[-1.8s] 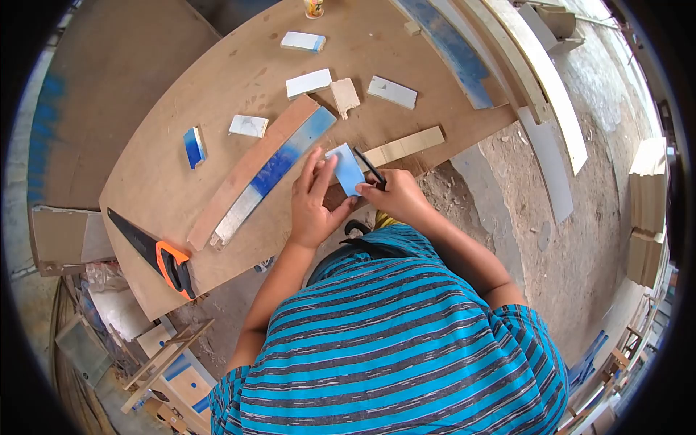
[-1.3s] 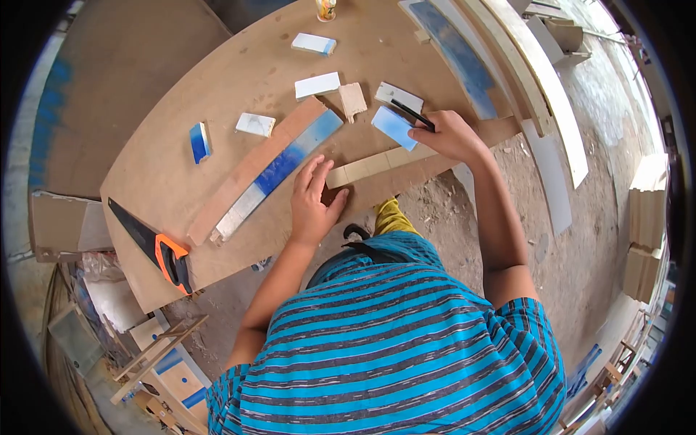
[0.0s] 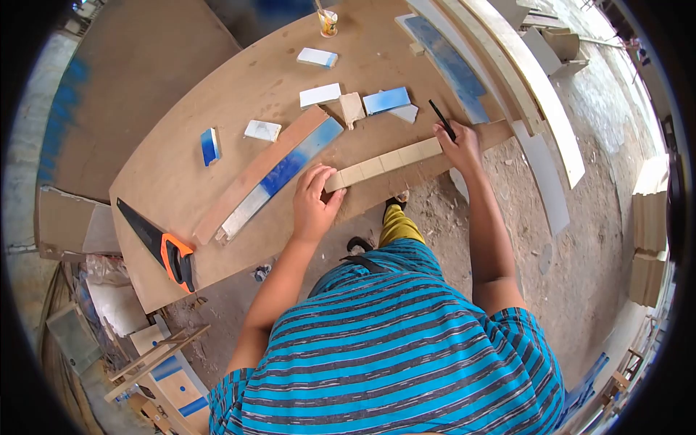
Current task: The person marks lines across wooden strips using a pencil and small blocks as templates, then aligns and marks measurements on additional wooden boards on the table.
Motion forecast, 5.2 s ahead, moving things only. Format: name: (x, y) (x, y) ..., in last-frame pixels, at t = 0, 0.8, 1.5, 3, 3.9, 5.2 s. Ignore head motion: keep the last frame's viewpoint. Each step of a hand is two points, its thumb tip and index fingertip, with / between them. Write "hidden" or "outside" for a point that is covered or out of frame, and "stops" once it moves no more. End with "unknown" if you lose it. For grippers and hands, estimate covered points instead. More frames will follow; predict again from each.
black pencil: (443, 121) (434, 124) (431, 121) (424, 119) (399, 65) (397, 78)
light blue block: (386, 101) (386, 101) (386, 101) (386, 101) (386, 101) (371, 152)
short pale wooden strip with pencil lines: (385, 163) (392, 159) (394, 158) (386, 161) (377, 162) (362, 168)
left hand: (342, 191)/(332, 172) (359, 185)/(350, 166) (353, 189)/(351, 166) (351, 182)/(339, 169) (353, 184)/(310, 172) (352, 186)/(325, 173)
right hand: (433, 126)/(441, 132) (429, 135)/(434, 135) (430, 135)/(433, 135) (433, 133)/(436, 127) (408, 76)/(411, 68) (384, 155)/(348, 145)

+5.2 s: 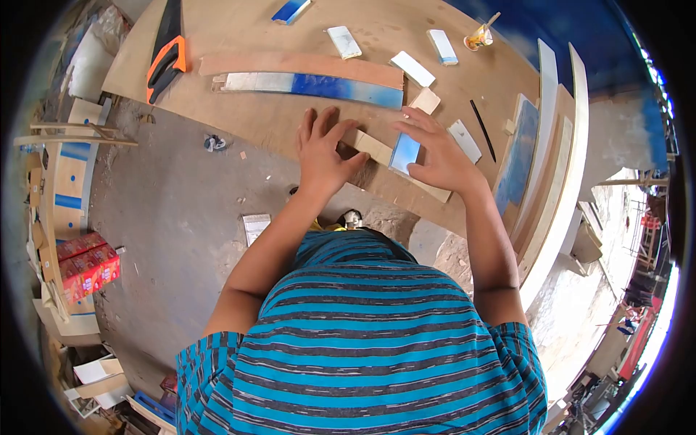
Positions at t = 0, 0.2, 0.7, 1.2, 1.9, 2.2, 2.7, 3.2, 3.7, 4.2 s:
light blue block: (406, 152) (406, 147) (400, 149) (400, 148) (395, 150) (393, 151) (393, 153) (368, 126) (351, 131) (351, 133)
short pale wooden strip with pencil lines: (386, 154) (382, 153) (370, 151) (371, 151) (371, 147) (371, 147) (365, 146) (390, 167) (395, 167) (401, 166)
left hand: (361, 157)/(354, 125) (361, 157)/(353, 125) (361, 156)/(340, 112) (360, 161)/(340, 118) (363, 158)/(339, 119) (362, 158)/(340, 119) (362, 157)/(330, 110) (363, 156)/(319, 106) stops
right hand: (411, 165)/(396, 127) (403, 174)/(410, 121) (391, 179)/(395, 122) (391, 175)/(393, 132) (384, 180)/(392, 127) (382, 182)/(391, 128) (394, 170)/(390, 133) (386, 123)/(357, 112) (369, 123)/(346, 120) (370, 124)/(345, 120)

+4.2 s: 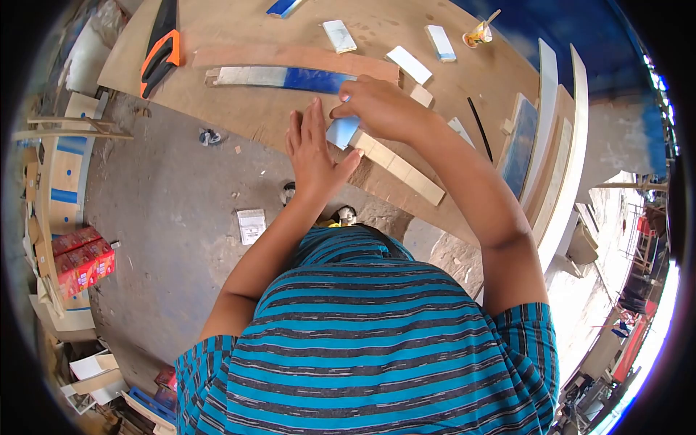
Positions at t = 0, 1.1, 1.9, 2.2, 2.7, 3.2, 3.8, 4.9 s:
black pencil: (480, 128) (480, 128) (480, 128) (480, 128) (480, 128) (479, 130) (423, 158) (409, 158)
light blue block: (344, 128) (443, 129) (457, 88) stops
short pale wooden strip with pencil lines: (393, 163) (396, 165) (395, 159) (397, 159) (431, 176) (438, 180) stops
greyish white block: (460, 132) hidden (467, 140) (466, 138) (366, 135) (368, 136) (376, 141) (383, 148)
left hand: (357, 152)/(315, 101) (354, 154)/(346, 117) (338, 153)/(343, 125) (336, 153)/(345, 120) (352, 166)/(368, 119) (352, 165)/(369, 124) (352, 167)/(376, 123) (351, 168)/(379, 124)
right hand: (363, 119)/(338, 116) (447, 147)/(448, 119) (464, 164)/(480, 144) (461, 151)/(472, 134) (357, 145)/(378, 131) (479, 153)/(484, 151) (409, 148)/(399, 140) (395, 152)/(392, 150)

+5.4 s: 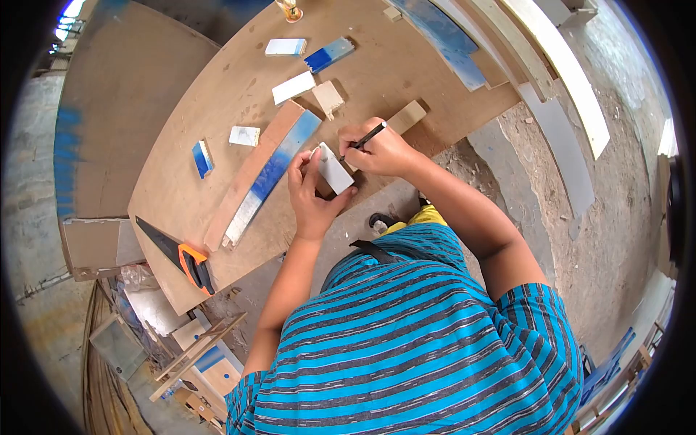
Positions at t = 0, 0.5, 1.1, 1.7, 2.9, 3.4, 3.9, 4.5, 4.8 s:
black pencil: (364, 140) (365, 141) (369, 143) (378, 111) (381, 36) (399, 41) stops
short pale wooden strip with pencil lines: (400, 122) (400, 122) (400, 122) (400, 122) (400, 122) (365, 150) (342, 142) (262, 192) (249, 195)
greyish white block: (333, 169) (332, 168) (333, 169) (307, 180) (296, 144) (323, 52) stops
left hand: (353, 190)/(322, 150) (348, 190)/(321, 150) (353, 189)/(321, 150) (330, 198)/(286, 163) (320, 162)/(277, 123) (346, 69)/(307, 33) (327, 199)/(296, 177) (270, 223)/(253, 212) (240, 230)/(224, 220)
right hand: (348, 152)/(353, 152) (347, 154)/(351, 153) (355, 160)/(358, 159) (358, 113)/(360, 134) (371, 44)/(368, 24) (403, 140)/(373, 112) (371, 108)/(349, 92) (288, 197)/(245, 168) (299, 176)/(269, 153)

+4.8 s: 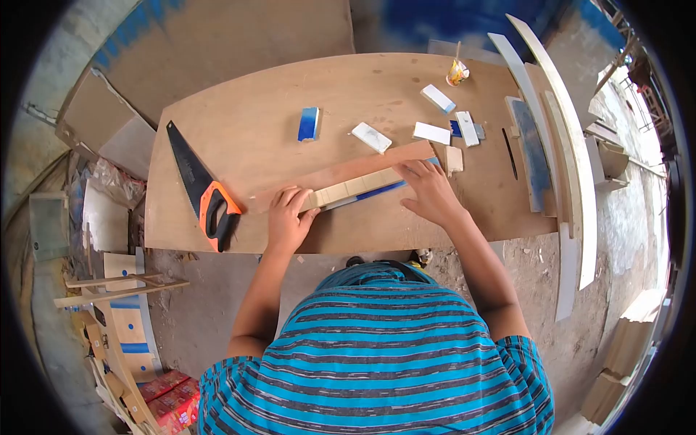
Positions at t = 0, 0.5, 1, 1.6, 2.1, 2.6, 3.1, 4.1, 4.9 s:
short pale wooden strip with pencil lines: (353, 187) (360, 187) (356, 188) (337, 182) (321, 156) (310, 142) (351, 167) (356, 171) (336, 173)
long blue and white strip: (360, 197) (362, 196) (362, 196) (347, 189) (329, 163) (322, 143) (311, 144) stops
long reddish-brown strip: (336, 174) (350, 170) (350, 174) (331, 167) (310, 145) (298, 130) (289, 145) stops
small smudged white block: (371, 137) (371, 138) (422, 120) (423, 111) (432, 118) stops
long pale wooden strip: (567, 163) (567, 163) (567, 163) (567, 163) (567, 163) (567, 163) (567, 163) (541, 150) (450, 210)
left hand: (317, 211)/(309, 192) (347, 213)/(335, 159) (347, 211)/(335, 164) (331, 203)/(316, 163) (323, 179)/(304, 145) (312, 161)/(292, 137) (351, 182)/(341, 161) (358, 183)/(352, 162) (377, 214)/(383, 182)
right hand: (406, 201)/(398, 167) (392, 149)/(394, 121) (431, 131)/(425, 109) (424, 154)/(416, 122) (450, 163)/(449, 140) (464, 163)/(464, 147) (538, 168)/(548, 154) (556, 172)/(545, 163) (484, 216)/(479, 188)

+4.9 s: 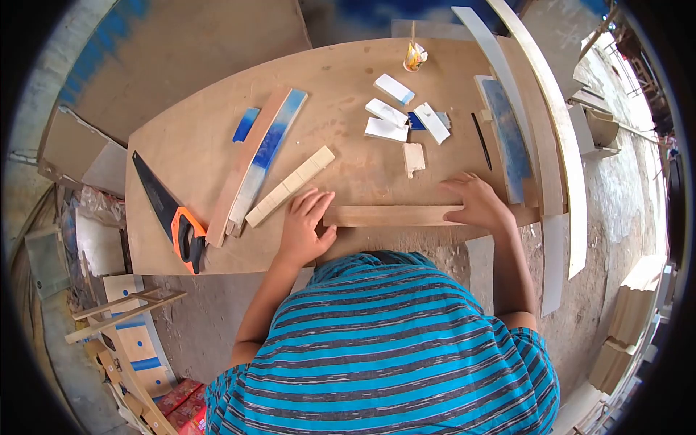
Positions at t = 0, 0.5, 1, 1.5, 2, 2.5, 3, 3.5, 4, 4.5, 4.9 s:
short pale wooden strip with pencil lines: (289, 186) (289, 186) (289, 186) (289, 186) (293, 187) (290, 161) stops
long blue and white strip: (263, 158) (263, 158) (263, 158) (263, 158) (264, 158) (278, 147) stops
long reddish-brown strip: (242, 161) (242, 161) (242, 161) (242, 161) (247, 157) (266, 136) (258, 146) stops
long pale wooden strip: (411, 215) (414, 210) (417, 207) (417, 207) (407, 209) (412, 210) (405, 200) (408, 203) (421, 209) (403, 205) (400, 200)
left hand: (332, 228)/(333, 195) (331, 230)/(326, 204) (408, 256)/(406, 232) (374, 252)/(355, 239) (274, 208)/(234, 168) (278, 181)/(258, 146) (323, 202)/(323, 206) (322, 211)/(322, 204) (335, 240)/(330, 215) (321, 224)/(307, 194) (319, 209)/(324, 198)
right hand: (451, 217)/(444, 186) (431, 219)/(420, 197) (359, 265)/(352, 256) (350, 263)/(353, 251) (400, 230)/(396, 198) (403, 226)/(400, 200) (405, 201)/(411, 184) (418, 218)/(416, 189) (429, 224)/(426, 196) (425, 222)/(425, 190) (420, 216)/(423, 187)

